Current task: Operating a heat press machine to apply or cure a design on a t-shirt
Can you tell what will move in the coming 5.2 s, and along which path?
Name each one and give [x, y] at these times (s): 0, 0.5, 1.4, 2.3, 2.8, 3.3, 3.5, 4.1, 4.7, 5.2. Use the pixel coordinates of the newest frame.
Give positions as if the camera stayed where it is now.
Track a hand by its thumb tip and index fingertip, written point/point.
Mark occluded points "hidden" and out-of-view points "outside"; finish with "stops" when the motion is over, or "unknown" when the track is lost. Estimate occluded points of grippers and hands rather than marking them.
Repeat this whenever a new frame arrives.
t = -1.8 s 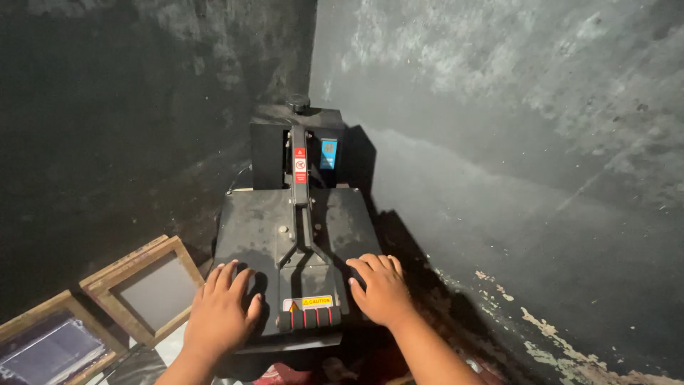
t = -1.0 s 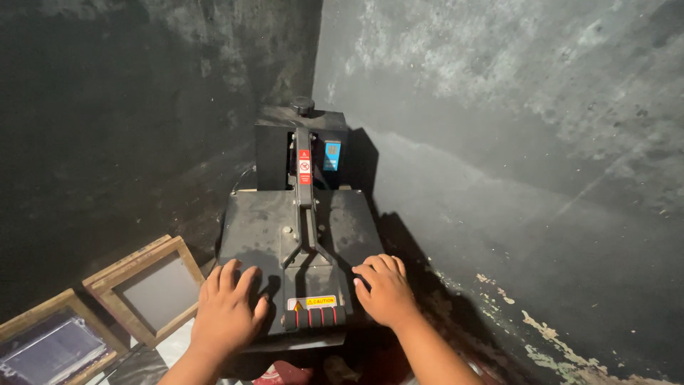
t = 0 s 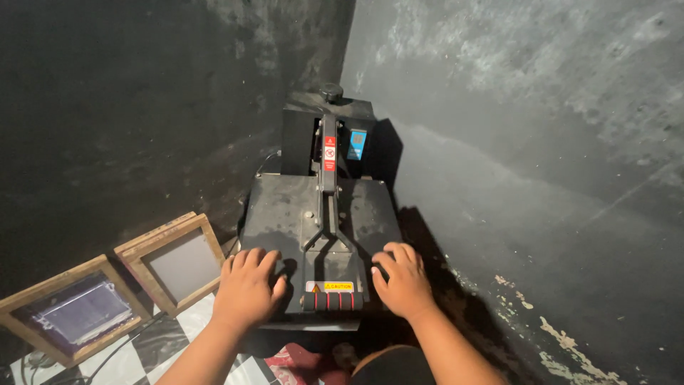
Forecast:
left hand: [283, 279]/[276, 258] [282, 278]/[275, 265] [282, 278]/[275, 263] [276, 275]/[269, 271] [347, 316]/[334, 299] [359, 311]/[348, 303] [359, 311]/[347, 299] [350, 314]/[339, 300] [343, 310]/[339, 300] [345, 309]/[341, 301]
right hand: [377, 271]/[375, 263] [374, 271]/[373, 264] [377, 271]/[375, 265] [404, 282]/[397, 265] [416, 292]/[404, 273] [417, 293]/[406, 274] stops

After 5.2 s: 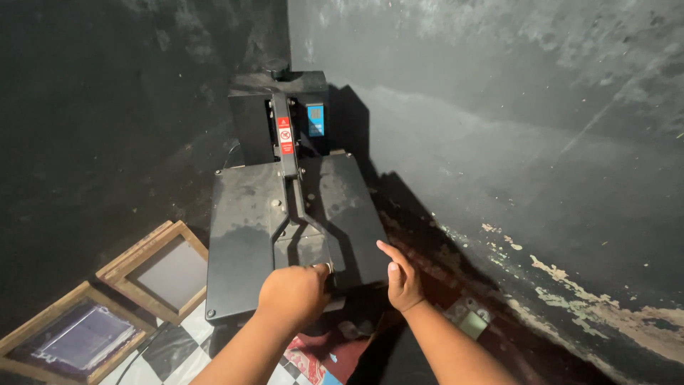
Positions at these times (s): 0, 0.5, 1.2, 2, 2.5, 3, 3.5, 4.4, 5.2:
heat press upper platen with lever handle: [294, 227] [295, 226] [292, 223] [280, 190] [274, 157] [260, 167] stops
black t-shirt with printed transfer: hidden hidden [254, 312] [254, 312] [254, 312] [254, 312] [282, 273] [280, 259] [283, 260]
left hand: [321, 291]/[316, 284] [326, 285]/[318, 276] [212, 297]/[223, 285] [175, 226]/[199, 218] [153, 168]/[178, 164] [199, 249]/[199, 240] [264, 323]/[255, 298] [256, 280]/[247, 254] [255, 282]/[245, 258]
right hand: [394, 264]/[380, 245] [396, 264]/[382, 245] [398, 259]/[381, 239] [406, 190]/[385, 180] [399, 134]/[382, 140] [383, 220]/[380, 222] [334, 299]/[329, 283] [326, 268]/[315, 242] [323, 268]/[317, 241]

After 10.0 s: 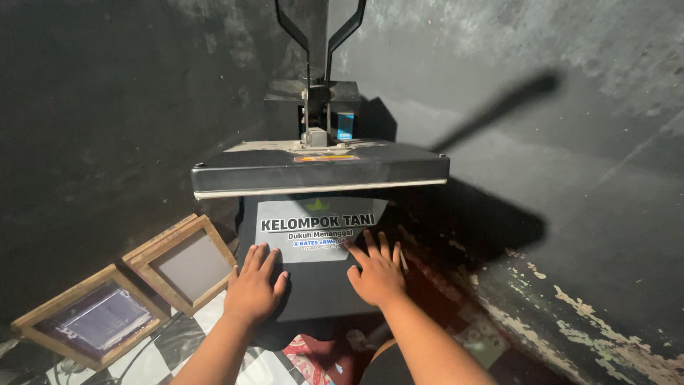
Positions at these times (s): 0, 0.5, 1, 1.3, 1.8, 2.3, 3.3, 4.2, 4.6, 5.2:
heat press upper platen with lever handle: [318, 159] [318, 159] [318, 159] [323, 160] [325, 164] [325, 210] [320, 231] stops
left hand: [284, 273]/[276, 251] [285, 273]/[274, 250] [222, 231]/[219, 246] [200, 135]/[194, 189] [206, 154]/[187, 180] [230, 235]/[210, 262] [237, 288]/[229, 325] [291, 260]/[277, 240] stops
right hand: [354, 267]/[344, 242] [354, 268]/[348, 239] [422, 219]/[417, 227] [439, 135]/[449, 161] [444, 145]/[453, 167] [424, 223]/[441, 246] [409, 277]/[423, 291] [367, 252]/[367, 229] [369, 254]/[368, 222] [368, 255]/[364, 222]

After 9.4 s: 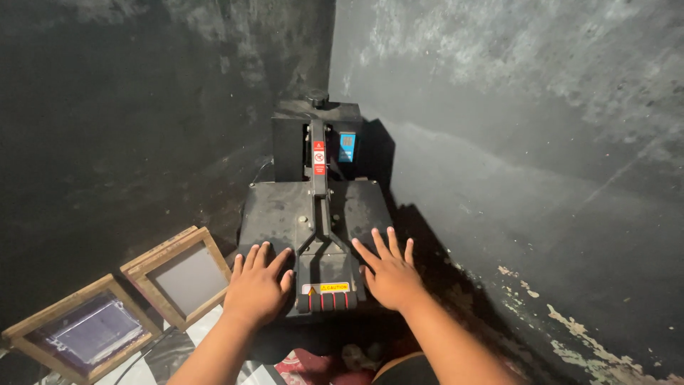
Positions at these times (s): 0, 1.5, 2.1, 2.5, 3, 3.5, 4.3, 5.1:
left hand: [290, 273]/[288, 251] [280, 261]/[251, 246] [277, 258]/[241, 249] [279, 258]/[248, 246] [274, 259]/[241, 251] [276, 260]/[242, 251] [277, 262]/[248, 252] [285, 272]/[279, 266]
right hand: [366, 268]/[354, 241] [378, 249]/[387, 233] [386, 246]/[395, 230] [372, 247]/[374, 233] [379, 243]/[391, 230] [382, 246]/[400, 234] [366, 251]/[366, 235] [368, 256]/[368, 248]

